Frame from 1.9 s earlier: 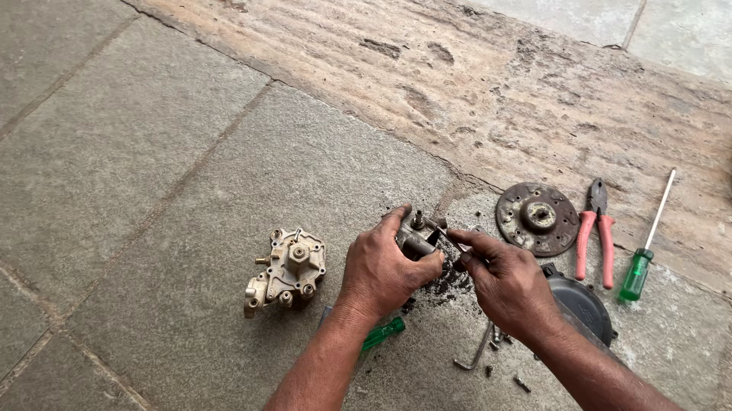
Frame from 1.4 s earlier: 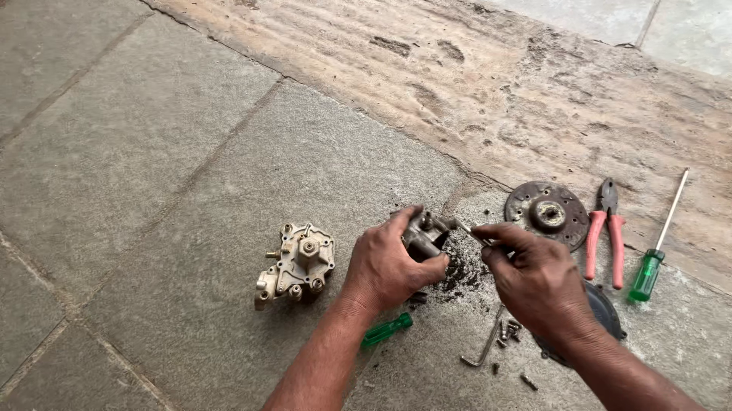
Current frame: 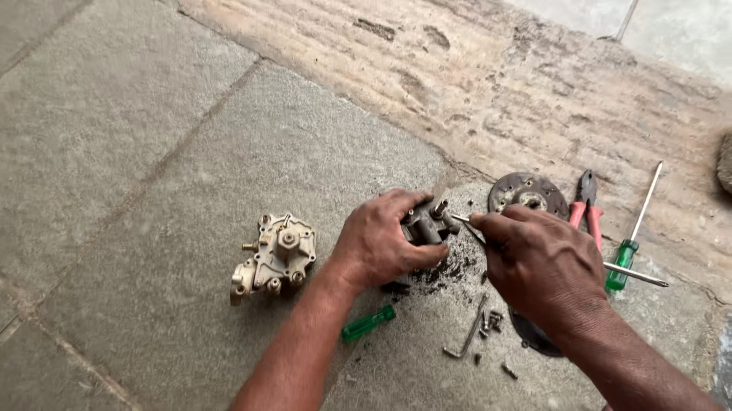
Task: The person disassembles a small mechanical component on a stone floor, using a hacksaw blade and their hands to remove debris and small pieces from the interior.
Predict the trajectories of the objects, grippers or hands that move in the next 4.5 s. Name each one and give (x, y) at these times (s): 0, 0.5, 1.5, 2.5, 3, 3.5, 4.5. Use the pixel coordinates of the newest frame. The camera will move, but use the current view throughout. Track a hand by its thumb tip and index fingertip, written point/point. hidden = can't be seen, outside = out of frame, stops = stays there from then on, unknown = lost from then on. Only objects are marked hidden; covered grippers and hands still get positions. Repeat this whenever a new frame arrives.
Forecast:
dark metal housing: (423, 228) (423, 226) (424, 232) (418, 225) (416, 228) (418, 231) (403, 223)
screwdriver shaft with yellow sleeve: (560, 251) (565, 265) (548, 243) (504, 273) (505, 277) (508, 264) (524, 269)
left hand: (446, 253)/(425, 201) (440, 247)/(420, 203) (439, 255)/(429, 202) (437, 251)/(421, 196) (439, 250)/(417, 198) (438, 255)/(427, 186) (425, 233)/(400, 191)
right hand: (485, 235)/(475, 225) (495, 256)/(479, 256) (478, 233)/(467, 230) (464, 244)/(457, 239) (462, 240)/(454, 237) (456, 238)/(446, 231) (477, 251)/(463, 252)

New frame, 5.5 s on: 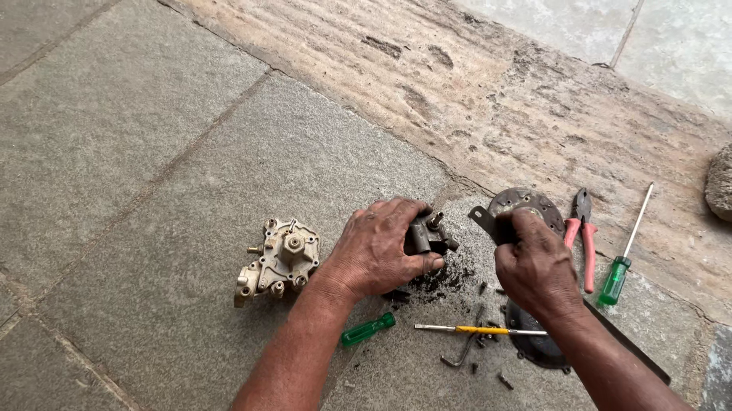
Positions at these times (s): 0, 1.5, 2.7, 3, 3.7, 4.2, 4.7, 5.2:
dark metal housing: (426, 235) (399, 217) (392, 215) stops
hacksaw blade: (572, 297) (532, 247) (454, 231) (448, 230) (534, 306) (542, 299) (530, 285) (528, 283)
left hand: (442, 267)/(420, 212) (412, 211)/(392, 193) (409, 211)/(388, 192) (393, 204)/(388, 192) (388, 202)/(388, 194) (387, 203)/(388, 192) (396, 207)/(384, 194) (388, 203)/(383, 195)
right hand: (508, 236)/(503, 227) (438, 199)/(431, 188) (434, 234)/(438, 217) (425, 232)/(433, 218) (424, 223)/(427, 218) (425, 222)/(421, 221) (426, 223)/(429, 216) (421, 214)/(426, 207)

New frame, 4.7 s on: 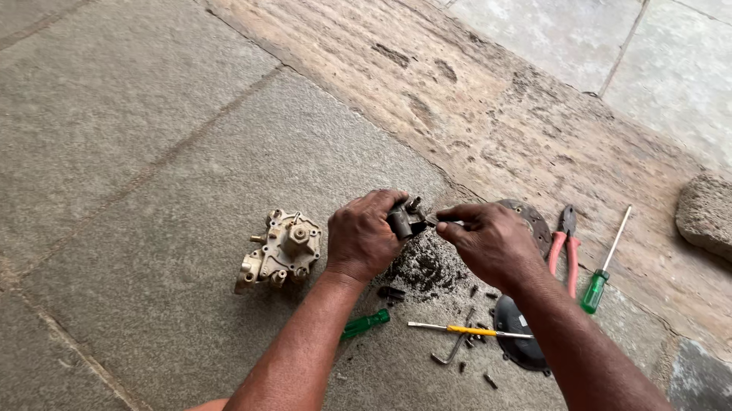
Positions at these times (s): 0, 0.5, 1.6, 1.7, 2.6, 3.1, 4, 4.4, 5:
hacksaw blade: (538, 290) (535, 289) (566, 286) (561, 282) (544, 260) (545, 264) (537, 264) (540, 267) (551, 245)
left hand: (411, 210)/(400, 197) (404, 207)/(399, 198) (401, 202)/(397, 191) (410, 204)/(397, 196) (398, 192)/(397, 192) (415, 200)/(397, 198) (407, 196)/(398, 189) (396, 193)/(398, 189) (401, 201)/(403, 197)
right hand: (439, 227)/(440, 223) (434, 219)/(437, 214) (441, 226)/(436, 227) (443, 214)/(440, 213) (428, 204)/(431, 213) (440, 203)/(439, 211) (428, 203)/(441, 221) (426, 208)/(437, 226) (433, 206)/(438, 222)

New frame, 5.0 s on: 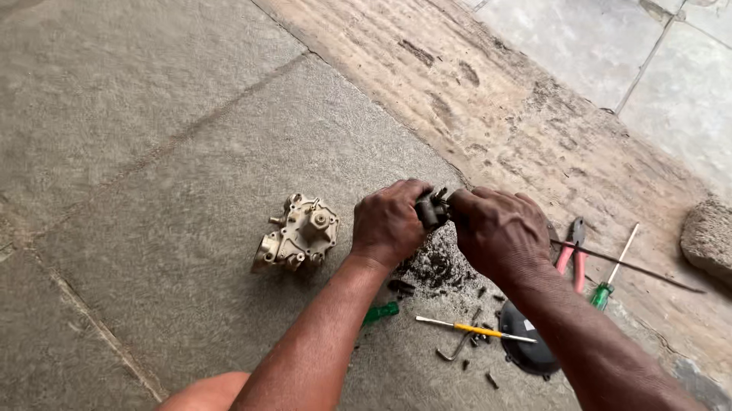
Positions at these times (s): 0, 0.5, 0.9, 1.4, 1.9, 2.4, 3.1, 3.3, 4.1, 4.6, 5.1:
dark metal housing: (430, 211) (431, 210) (430, 210) (424, 222) (435, 229) (444, 226) (441, 224) (438, 224) (440, 219) (442, 222) (443, 225)
hacksaw blade: (574, 248) (598, 174) (594, 161) (585, 279) (532, 284) (552, 279) (545, 290) (534, 292) (539, 294) (520, 335) (510, 326)
left hand: (424, 194)/(426, 190) (445, 203)/(428, 186) (430, 194)/(427, 187) (445, 245)/(417, 190) (438, 252)/(430, 208) (465, 248)/(442, 198) (461, 244)/(448, 200) (455, 231)/(440, 194) (455, 233)/(438, 195) (454, 229)/(438, 193) (457, 235)/(438, 202)
right hand: (457, 202)/(460, 218) (469, 207)/(466, 207) (475, 212)/(469, 206) (494, 248)/(491, 248) (482, 229)/(469, 218) (492, 234)/(483, 212) (483, 231)/(472, 211) (477, 239)/(470, 221) (472, 244)/(463, 227) (476, 243)/(472, 224) (476, 234)/(475, 218)

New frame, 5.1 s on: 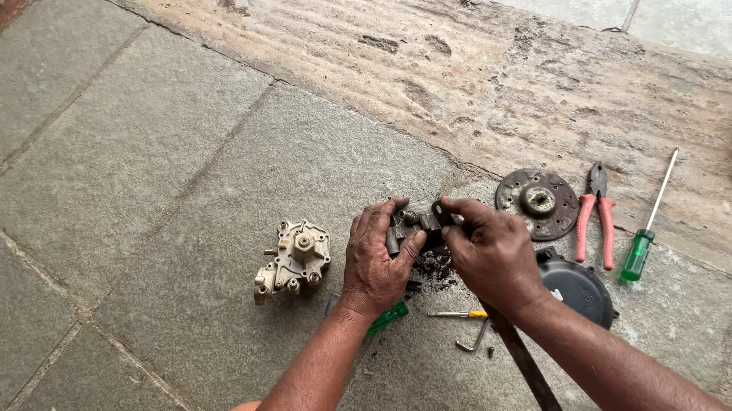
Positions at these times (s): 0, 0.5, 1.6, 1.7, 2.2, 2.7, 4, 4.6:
hacksaw blade: (500, 316) (492, 316) (531, 256) (528, 255) (546, 249) (567, 236) (469, 241) (461, 238)
right hand: (447, 226)/(442, 210) (446, 230)/(439, 210) (442, 219)/(429, 211) (441, 216)/(427, 203) (450, 218)/(437, 205) (440, 235)/(426, 222) (432, 245)/(431, 227) (442, 242)/(439, 231)

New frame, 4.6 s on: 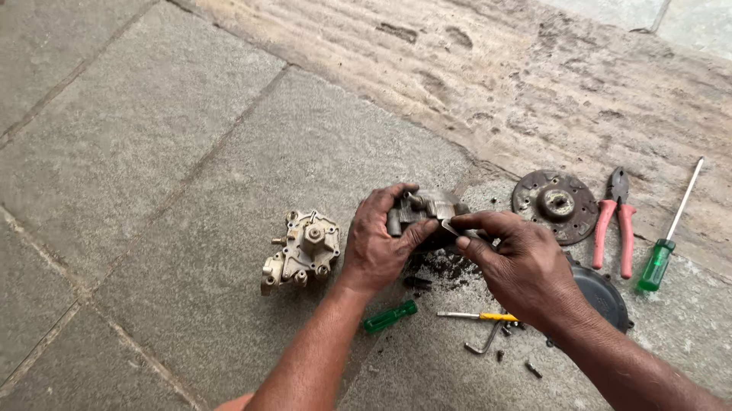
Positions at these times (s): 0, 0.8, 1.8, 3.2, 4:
hacksaw blade: (478, 237) (478, 230) (603, 287) (594, 292) (622, 285)
left hand: (438, 225)/(417, 191) (443, 236)/(421, 194) (457, 241)/(432, 198) (441, 232)/(422, 201) (424, 222)/(420, 198)
right hand: (459, 241)/(455, 228) (463, 236)/(456, 226) (468, 236)/(466, 224) (456, 238)/(454, 225) (477, 229)/(475, 216)

